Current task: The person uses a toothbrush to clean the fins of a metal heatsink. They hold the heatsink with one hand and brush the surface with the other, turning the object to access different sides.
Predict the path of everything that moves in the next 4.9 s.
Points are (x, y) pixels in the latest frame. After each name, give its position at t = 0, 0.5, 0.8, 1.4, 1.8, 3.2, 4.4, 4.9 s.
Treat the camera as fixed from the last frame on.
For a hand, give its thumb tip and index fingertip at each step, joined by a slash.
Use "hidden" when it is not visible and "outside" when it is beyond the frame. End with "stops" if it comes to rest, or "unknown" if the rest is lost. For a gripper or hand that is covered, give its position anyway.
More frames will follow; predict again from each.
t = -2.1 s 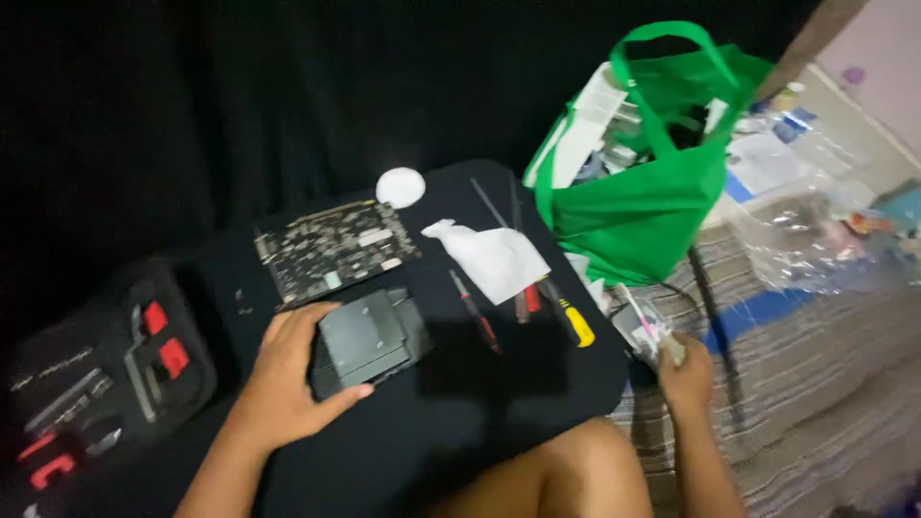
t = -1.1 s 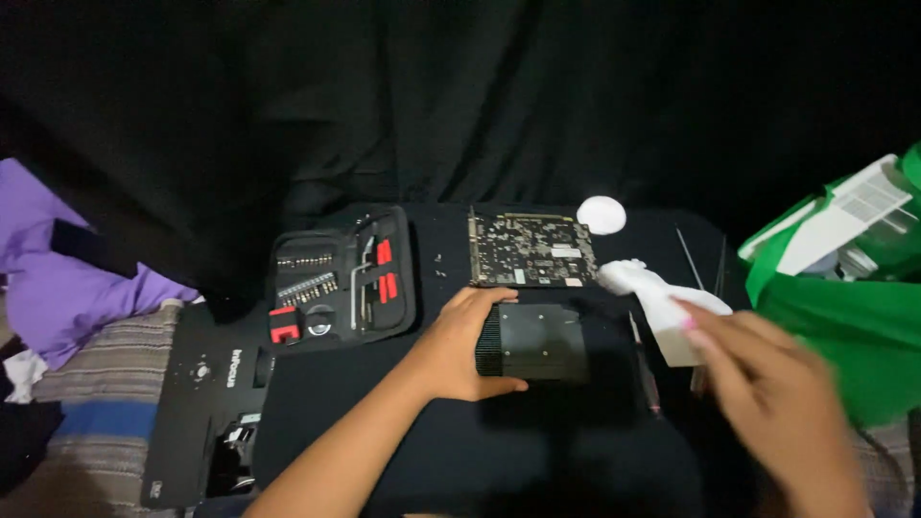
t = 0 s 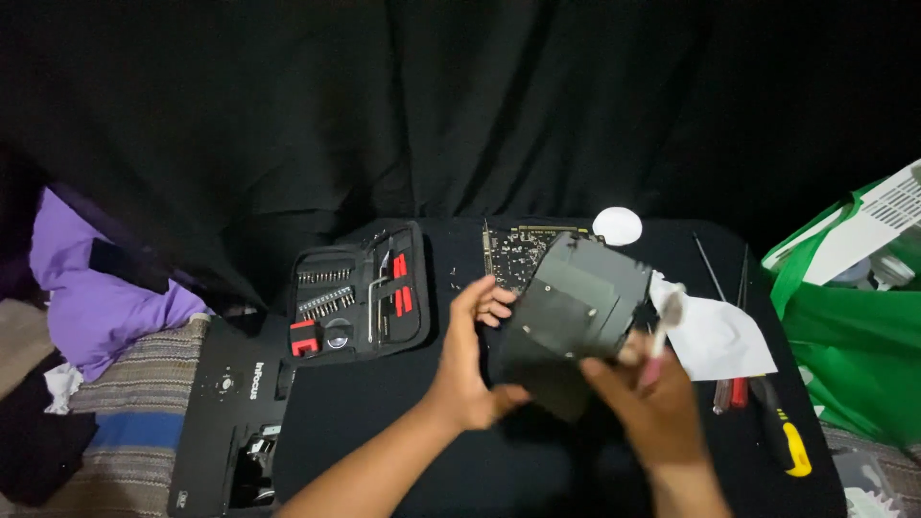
dark metal heatsink: (568, 325) (550, 404) (538, 392) (559, 392) (557, 368) (556, 353) stops
white and pink toothbrush: (656, 355) (551, 323) (533, 323) (631, 372) (630, 365) (618, 360) (589, 357) (591, 357)
left hand: (524, 395)/(491, 280) (515, 373)/(538, 330) (510, 357)/(527, 332) (537, 466)/(542, 333) (538, 421)/(533, 321) (547, 404)/(530, 306) (551, 400)/(532, 315) (553, 398)/(531, 314)
right hand: (586, 363)/(590, 354) (551, 388)/(582, 368) (546, 364)/(560, 351) (655, 398)/(631, 367) (650, 394)/(633, 358) (644, 416)/(626, 353) (614, 401)/(595, 353) (616, 407)/(597, 354)

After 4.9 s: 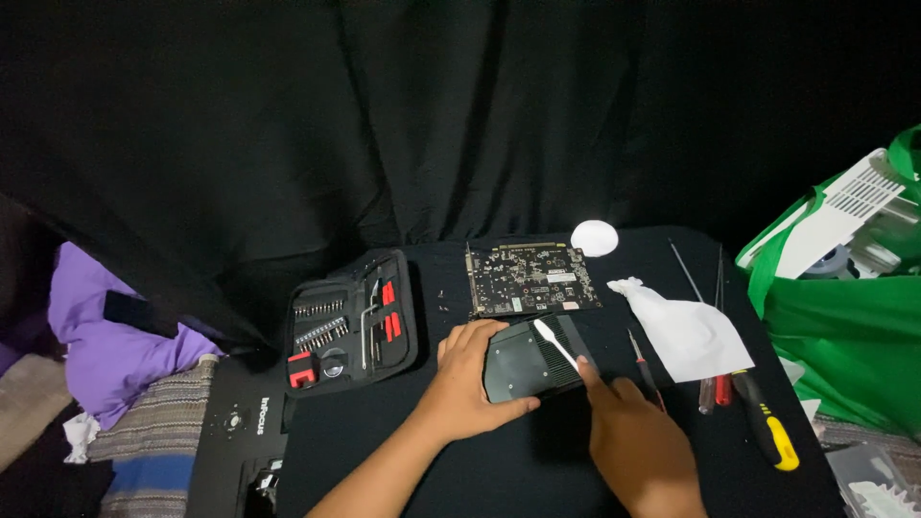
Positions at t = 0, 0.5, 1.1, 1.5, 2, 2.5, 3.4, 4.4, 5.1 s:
white and pink toothbrush: (577, 366) (572, 370) (601, 360) (615, 361) (584, 368) (577, 376) (583, 366) (578, 388) (576, 388)
left hand: (536, 406)/(511, 327) (537, 406)/(511, 327) (536, 405)/(510, 327) (535, 402)/(508, 326) (536, 403)/(507, 324) (539, 403)/(510, 322) (554, 412)/(522, 329) (551, 396)/(519, 322) (547, 389)/(517, 323)
right hand: (605, 412)/(583, 361) (595, 412)/(575, 369) (622, 413)/(606, 360) (643, 407)/(622, 359) (607, 417)/(589, 365) (601, 419)/(584, 374) (603, 418)/(592, 365) (610, 447)/(587, 388) (594, 450)/(584, 388)

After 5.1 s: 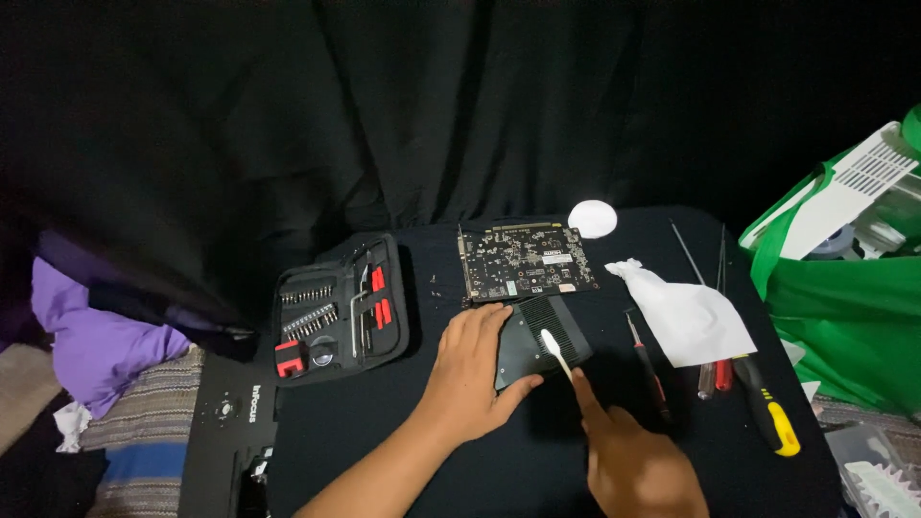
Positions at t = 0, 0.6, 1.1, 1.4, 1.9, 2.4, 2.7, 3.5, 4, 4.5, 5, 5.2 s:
white and pink toothbrush: (570, 374) (566, 378) (577, 377) (592, 371) (585, 375) (581, 362) (556, 356) (561, 354) (574, 347) (582, 344) (574, 349) (557, 357)
right hand: (588, 437)/(578, 374) (592, 443)/(573, 376) (610, 435)/(584, 370) (611, 424)/(596, 364) (617, 463)/(594, 367) (594, 401)/(583, 349) (574, 405)/(558, 347) (587, 422)/(565, 349) (603, 404)/(582, 349) (595, 412)/(596, 348) (593, 404)/(581, 345) (573, 403)/(561, 355)

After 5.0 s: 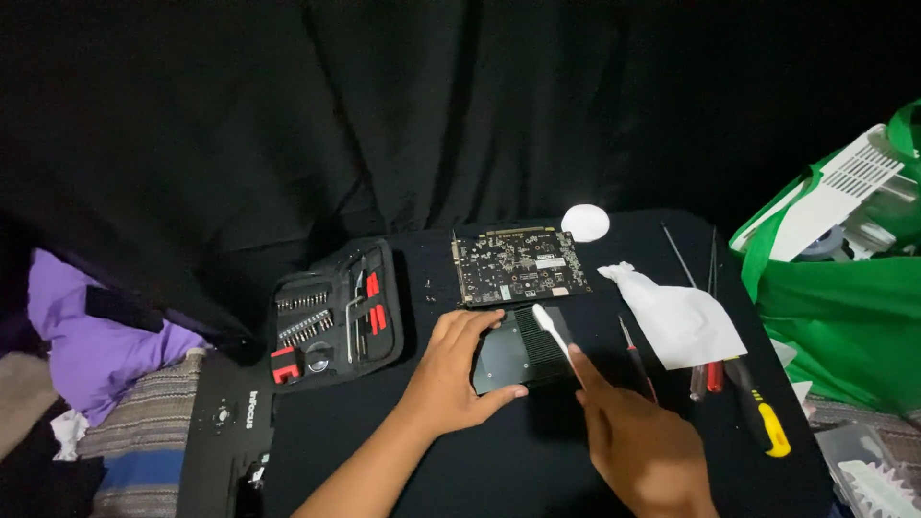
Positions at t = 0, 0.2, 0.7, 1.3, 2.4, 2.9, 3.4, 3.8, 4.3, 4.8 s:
white and pink toothbrush: (568, 353) (552, 360) (559, 358) (550, 365) (568, 356) (550, 362) (561, 363) (567, 363) (578, 348) (555, 355)
right hand: (587, 406)/(575, 349) (569, 405)/(556, 358) (579, 408)/(564, 355) (570, 420)/(553, 364) (577, 410)/(573, 355) (561, 415)/(554, 359) (578, 410)/(566, 360) (587, 419)/(574, 364) (588, 401)/(583, 346) (574, 399)/(556, 350)

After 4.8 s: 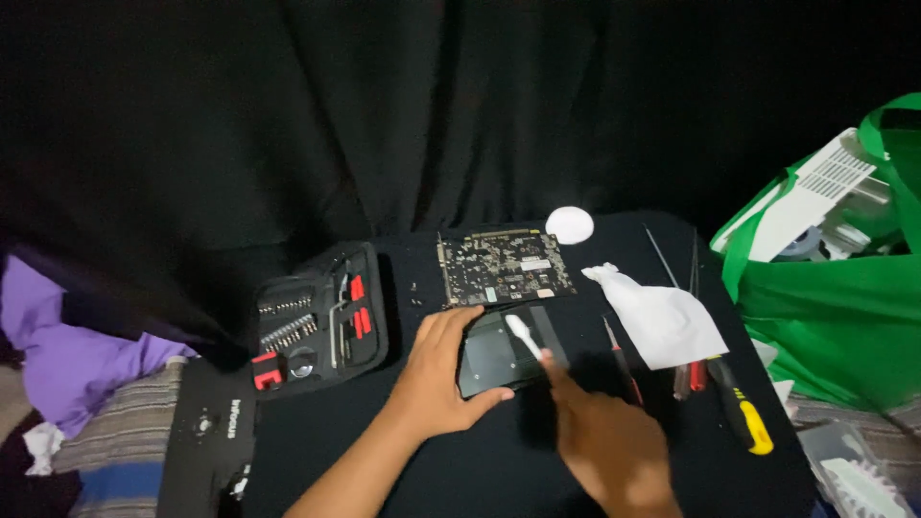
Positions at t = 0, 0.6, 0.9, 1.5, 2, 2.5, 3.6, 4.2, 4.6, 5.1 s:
dark metal heatsink: (508, 350) (506, 347) (502, 348) (501, 351) (493, 353) (489, 353) (495, 358) (519, 354) (486, 393) (477, 314)
white and pink toothbrush: (541, 357) (539, 357) (540, 356) (517, 373) (475, 364) (471, 371) (587, 369) (619, 367) (567, 331) (619, 349)
left hand: (512, 392)/(483, 310) (509, 396)/(477, 307) (506, 400)/(477, 305) (491, 399)/(456, 311) (480, 404)/(436, 309) (472, 396)/(424, 304) (489, 410)/(433, 301) (473, 441)/(438, 305) (466, 401)/(475, 349) (450, 306)/(468, 288)
right hand: (561, 401)/(543, 353) (558, 400)/(545, 352) (557, 401)/(547, 349) (538, 421)/(521, 371) (496, 421)/(477, 364) (501, 433)/(475, 372) (592, 391)/(579, 414) (545, 379)/(582, 395) (514, 378)/(553, 376) (616, 374)/(600, 342)

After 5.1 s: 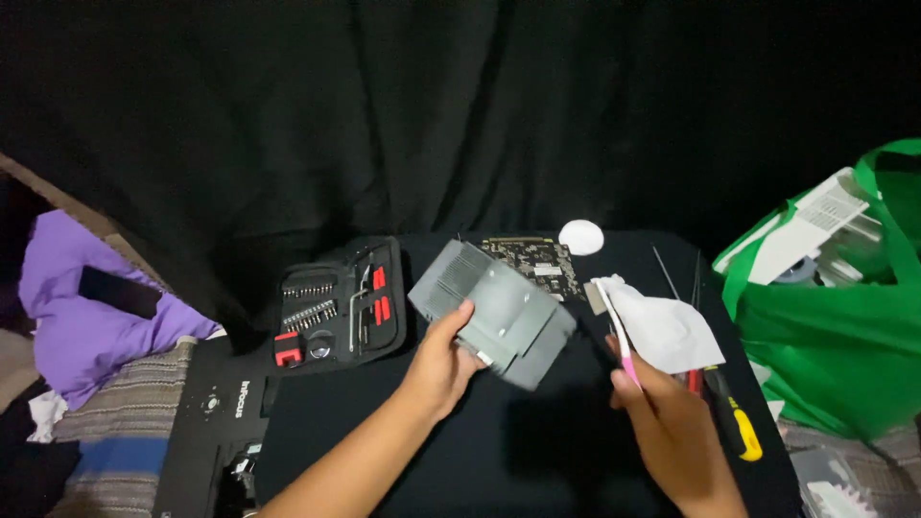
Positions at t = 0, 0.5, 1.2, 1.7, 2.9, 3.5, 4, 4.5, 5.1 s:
dark metal heatsink: (492, 314) (471, 312) (450, 309) (448, 313) (471, 320) (479, 327) stops
white and pink toothbrush: (625, 353) (563, 376) (524, 387) (537, 384) (529, 354) (533, 361) stops
left hand: (468, 304)/(484, 289) (445, 318)/(457, 290) (427, 316)/(464, 277) (417, 306)/(457, 280) (417, 292)/(497, 287) (422, 298)/(502, 295) stops
right hand: (621, 374)/(606, 346) (580, 403)/(566, 363) (544, 408)/(527, 380) (561, 403)/(541, 372) (550, 355)/(546, 341) (556, 362)/(552, 350) (564, 359)/(557, 352) (558, 365)/(558, 356) (558, 364)/(558, 355)

